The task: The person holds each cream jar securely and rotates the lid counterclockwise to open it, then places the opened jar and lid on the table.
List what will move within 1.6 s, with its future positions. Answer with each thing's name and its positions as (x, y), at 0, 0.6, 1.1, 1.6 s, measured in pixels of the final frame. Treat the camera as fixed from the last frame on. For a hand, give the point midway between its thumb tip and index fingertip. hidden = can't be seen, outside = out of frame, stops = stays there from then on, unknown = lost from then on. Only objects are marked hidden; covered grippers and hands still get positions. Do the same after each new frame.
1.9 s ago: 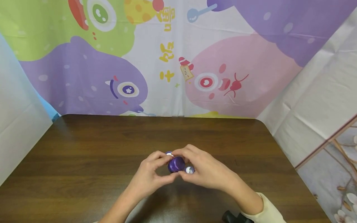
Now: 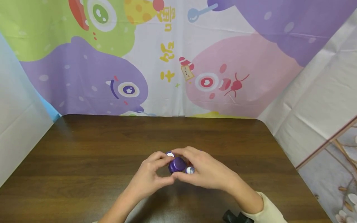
purple cream jar: (175, 167) (173, 167) (168, 167) (159, 167)
left hand: (175, 165) (174, 165) (167, 167) (159, 166)

